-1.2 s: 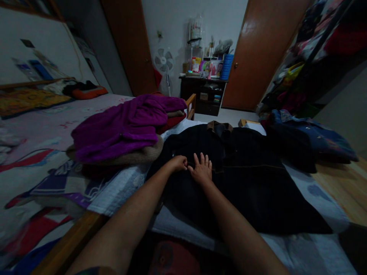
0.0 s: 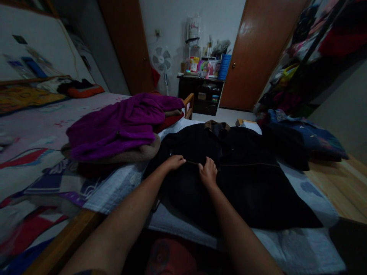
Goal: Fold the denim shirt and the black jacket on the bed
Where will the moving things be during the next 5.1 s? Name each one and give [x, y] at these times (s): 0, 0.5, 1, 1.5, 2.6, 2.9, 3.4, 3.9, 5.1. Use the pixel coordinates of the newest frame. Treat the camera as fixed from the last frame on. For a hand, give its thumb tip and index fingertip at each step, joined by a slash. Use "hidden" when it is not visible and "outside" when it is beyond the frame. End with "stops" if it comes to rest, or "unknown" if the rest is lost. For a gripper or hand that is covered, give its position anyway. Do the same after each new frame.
left hand: [185, 162]/[184, 165] [184, 168]/[186, 166] [189, 176]/[188, 168] [175, 168]/[178, 167] [180, 160]/[180, 157] [179, 158]/[180, 156] [180, 157]/[180, 156] [182, 158]/[181, 156] [174, 170]/[179, 164]
right hand: [201, 165]/[206, 157] [195, 173]/[201, 158] [193, 179]/[190, 169] [195, 178]/[191, 174] [182, 157]/[184, 163] [179, 156]/[185, 163] [183, 160]/[184, 165] [185, 159]/[185, 165] [181, 163]/[190, 155]

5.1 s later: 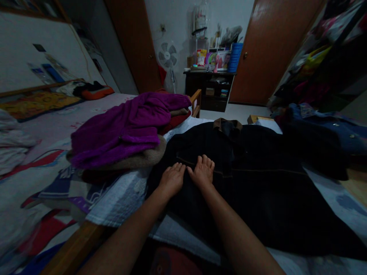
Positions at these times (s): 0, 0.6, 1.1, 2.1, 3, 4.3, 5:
left hand: [181, 175]/[186, 168] [182, 176]/[184, 168] [182, 175]/[183, 168] [182, 175]/[183, 170] [219, 183]/[225, 178] [270, 198]/[273, 184] [266, 200]/[268, 187]
right hand: [189, 166]/[199, 157] [189, 166]/[200, 154] [194, 170]/[196, 153] [203, 173]/[202, 155] [240, 188]/[231, 179] [293, 199]/[278, 187] [306, 194]/[294, 186]

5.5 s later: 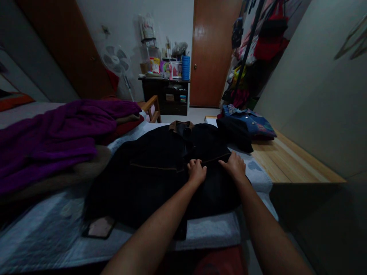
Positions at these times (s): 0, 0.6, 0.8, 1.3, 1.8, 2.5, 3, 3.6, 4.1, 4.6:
left hand: [205, 167]/[201, 163] [208, 176]/[213, 166] [214, 179]/[216, 167] [213, 183]/[214, 172] [190, 206]/[183, 198] [171, 189]/[168, 183] [175, 203]/[179, 195] [175, 195]/[178, 194] [180, 203]/[184, 200] [178, 205]/[184, 203]
right hand: [220, 161]/[231, 155] [225, 159]/[223, 153] [217, 161]/[222, 155] [221, 163]/[224, 155] [199, 179]/[196, 175] [183, 225]/[182, 207] [187, 214]/[180, 207] [186, 209]/[183, 208] [185, 207]/[184, 208] [189, 205]/[186, 205]

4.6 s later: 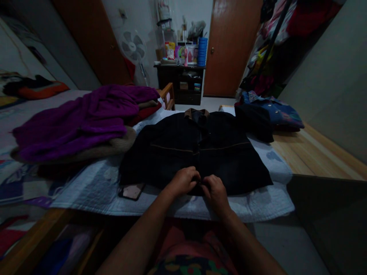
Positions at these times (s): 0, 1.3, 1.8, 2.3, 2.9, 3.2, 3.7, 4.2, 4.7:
left hand: [195, 182]/[200, 182] [198, 186]/[200, 184] [198, 186]/[200, 183] [199, 187]/[199, 184] [193, 177]/[195, 171] [192, 152]/[182, 147] [187, 148]/[185, 145] [191, 151]/[190, 149] [192, 162]/[192, 164]
right hand: [204, 184]/[202, 183] [201, 185]/[199, 187] [201, 186]/[199, 187] [201, 186]/[199, 187] [202, 190]/[200, 187] [207, 164]/[203, 167] [205, 159]/[198, 155] [201, 161]/[197, 157] [202, 161]/[205, 161]

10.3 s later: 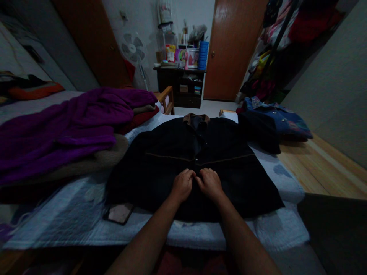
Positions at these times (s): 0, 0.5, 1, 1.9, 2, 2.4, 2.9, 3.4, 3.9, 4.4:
left hand: [191, 177]/[196, 179] [190, 177]/[196, 178] [197, 152]/[192, 147] [191, 148]/[189, 156] [191, 148]/[189, 156] [192, 151]/[190, 157] stops
right hand: [197, 178]/[200, 178] [196, 179]/[200, 179] [206, 151]/[203, 152] [195, 158]/[202, 153] [195, 158]/[201, 153] [200, 160]/[202, 156] [199, 155]/[201, 154] [202, 156]/[202, 157] [203, 162]/[203, 156] [204, 158]/[202, 157]

